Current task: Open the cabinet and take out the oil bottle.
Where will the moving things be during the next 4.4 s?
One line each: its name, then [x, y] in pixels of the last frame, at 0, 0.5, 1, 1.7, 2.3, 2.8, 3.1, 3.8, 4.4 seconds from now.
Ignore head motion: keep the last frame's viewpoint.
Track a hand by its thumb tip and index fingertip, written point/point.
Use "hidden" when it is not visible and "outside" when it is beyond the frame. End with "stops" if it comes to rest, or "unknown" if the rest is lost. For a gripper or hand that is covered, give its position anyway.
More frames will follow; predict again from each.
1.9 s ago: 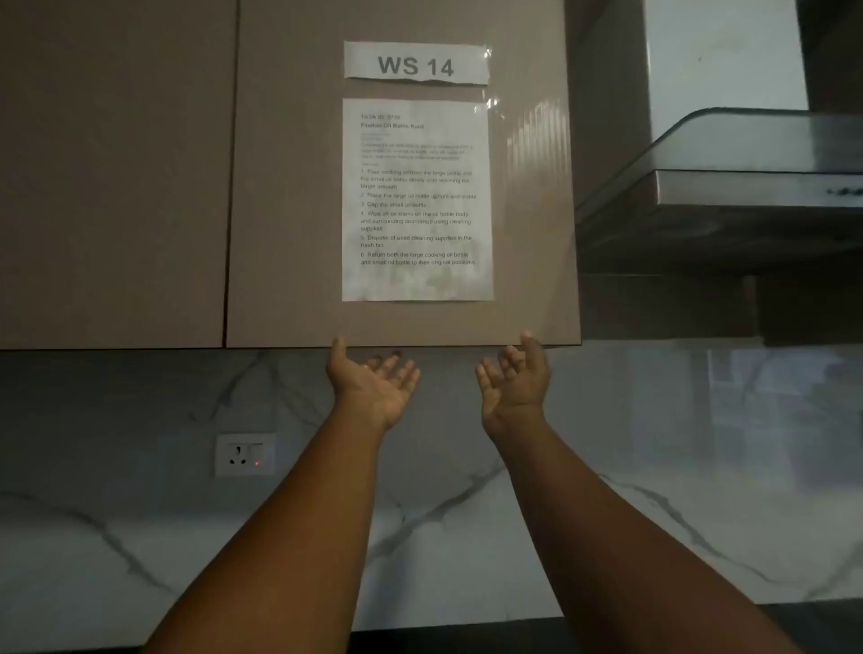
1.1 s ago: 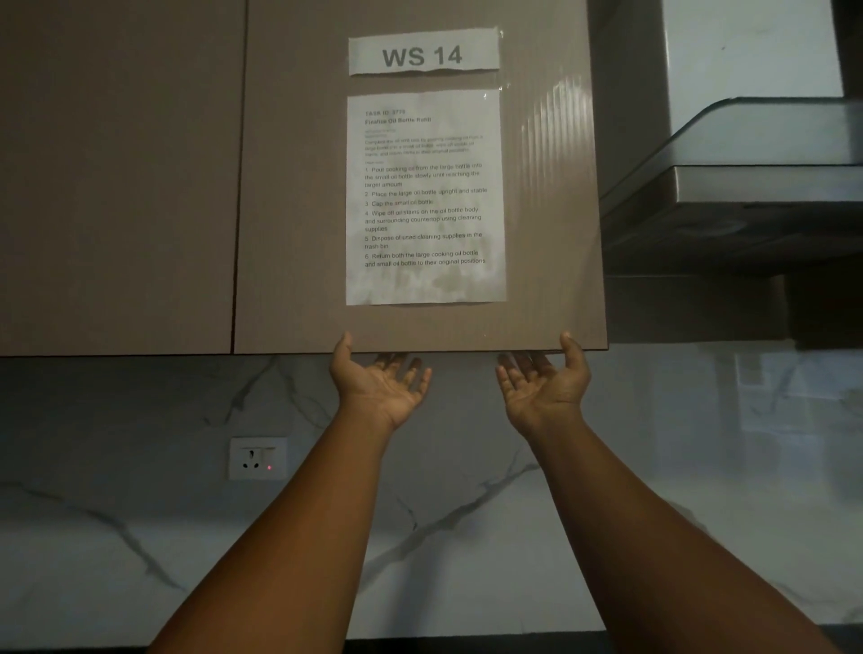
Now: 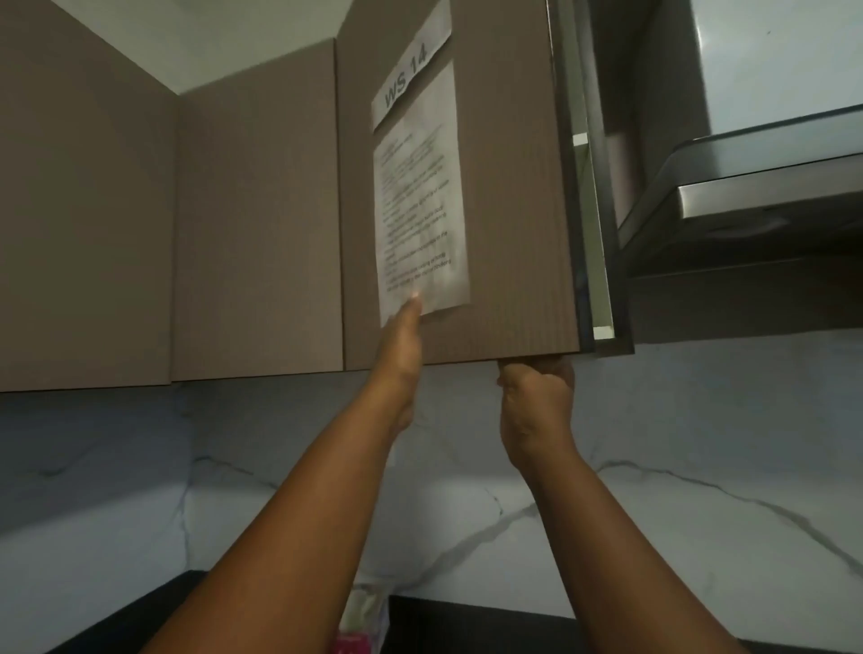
brown cabinet door with white inner face: [456, 175] [385, 158] [308, 139] [243, 178] [222, 198] [315, 272] stops
left hand: [417, 287]/[407, 291] [505, 337]/[495, 195] [350, 329]/[332, 202] [181, 334]/[124, 215] [69, 379]/[17, 276] [97, 362]/[13, 278] [194, 352]/[124, 275] [466, 344]/[420, 292] [470, 304]/[428, 270]

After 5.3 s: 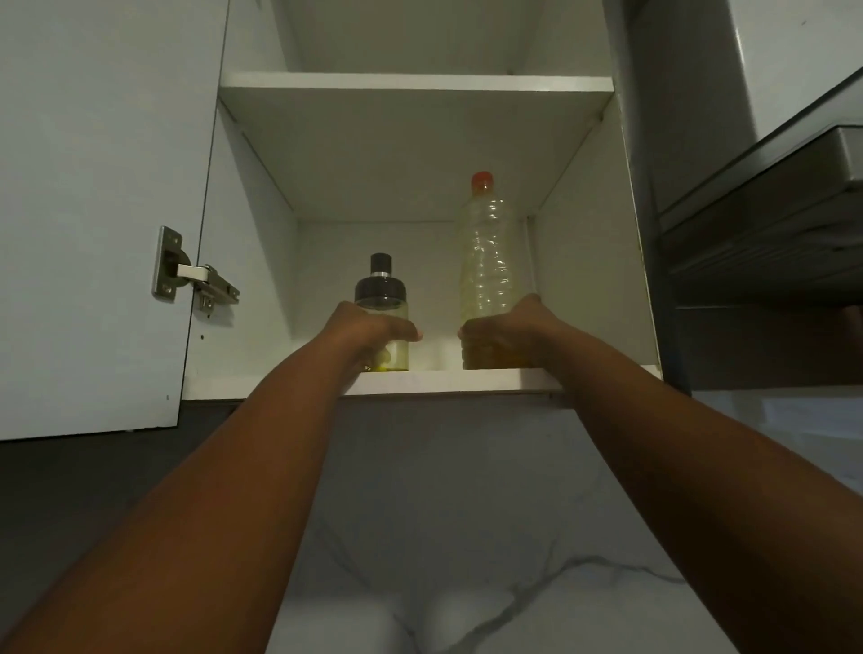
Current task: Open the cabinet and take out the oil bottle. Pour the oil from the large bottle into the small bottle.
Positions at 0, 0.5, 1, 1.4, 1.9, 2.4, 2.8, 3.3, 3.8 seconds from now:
large clear plastic oil bottle: [491, 279] [505, 241] [527, 216] [620, 382] outside outside outside outside outside
small glass oil bottle: [383, 326] [403, 297] [410, 325] [452, 549] outside outside outside outside outside
black bottle lid: [380, 272] [388, 226] [414, 225] [459, 394] outside outside outside outside outside
red bottle cap: [481, 181] [503, 109] [517, 27] [578, 146] [645, 558] outside outside outside outside
left hand: [419, 339]/[398, 319] [438, 290]/[417, 277] [468, 329]/[445, 290] [545, 569]/[482, 464] outside outside outside outside outside
right hand: [448, 336]/[489, 314] [465, 305]/[492, 292] [485, 324]/[510, 293] [583, 541]/[575, 449] outside outside outside outside outside

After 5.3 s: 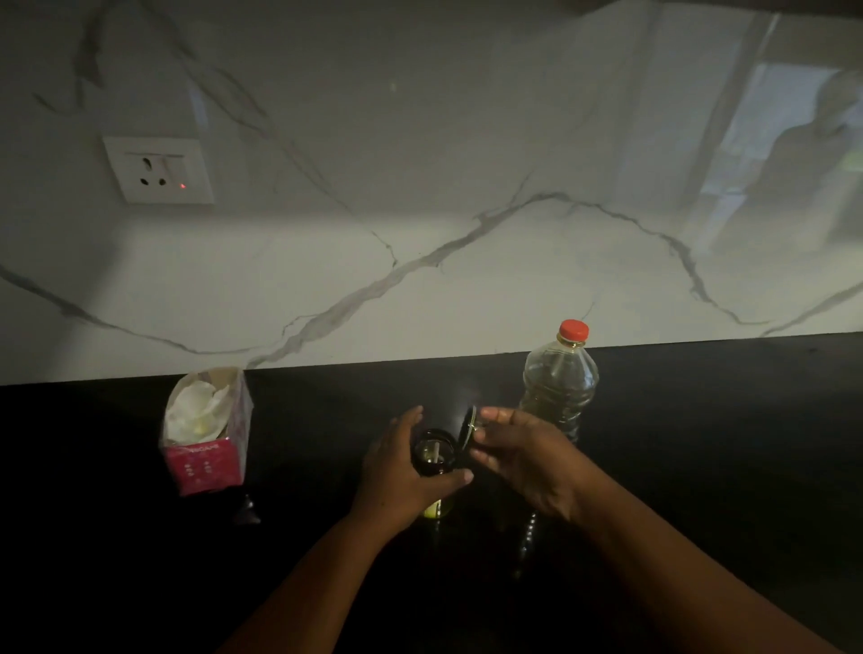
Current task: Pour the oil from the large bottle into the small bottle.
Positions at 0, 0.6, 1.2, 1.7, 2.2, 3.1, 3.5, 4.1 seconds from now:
large clear plastic oil bottle: [558, 388] [563, 412] [562, 408] [561, 406] [570, 409] [557, 417] [563, 416] [574, 414]
black bottle lid: [472, 429] [654, 483] [644, 485] stops
red bottle cap: [573, 330] [577, 331] [565, 330] [562, 329] [599, 326] [695, 519] [661, 530] hidden
left hand: [474, 474]/[424, 404] [590, 443]/[531, 350] [582, 432]/[535, 366] [580, 427]/[537, 376] [609, 412]/[541, 362] [592, 427]/[538, 370] [577, 437]/[526, 360] [481, 472]/[415, 413]
right hand: [476, 438]/[467, 415] [646, 496]/[640, 462] [635, 501]/[663, 447] [630, 505]/[662, 441] [587, 331]/[589, 294] [667, 533]/[681, 528] [636, 535]/[648, 519] [562, 464]/[589, 397]

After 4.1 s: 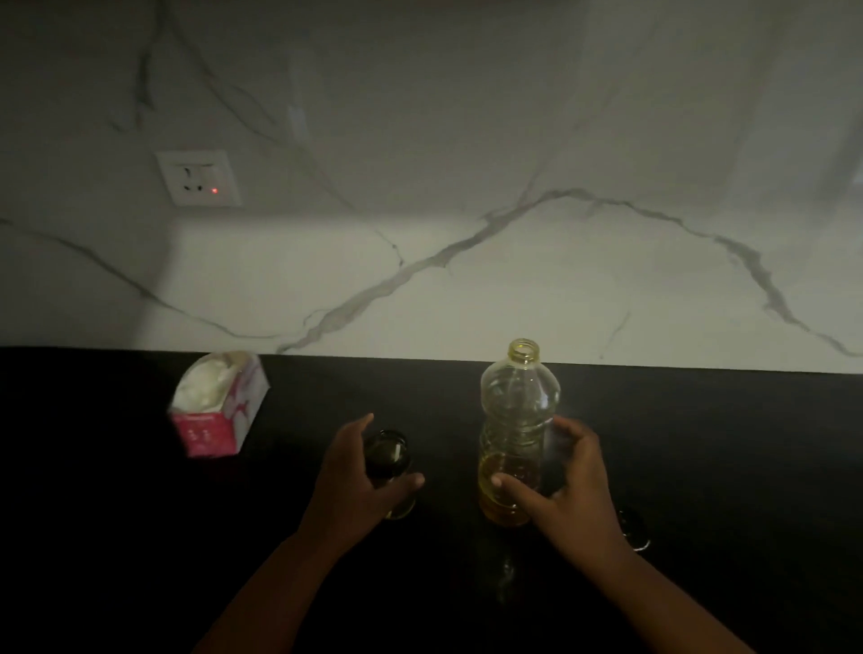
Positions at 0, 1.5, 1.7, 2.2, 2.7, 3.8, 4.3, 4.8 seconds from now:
large clear plastic oil bottle: [515, 434] [472, 445] stops
small glass oil bottle: [390, 471] [372, 469] stops
left hand: [422, 480]/[372, 411] [394, 478]/[385, 435] stops
right hand: [495, 487]/[547, 418] [439, 476]/[433, 398] [446, 476]/[436, 401] [449, 475]/[435, 406] [450, 479]/[435, 408] [447, 477]/[427, 408] stops

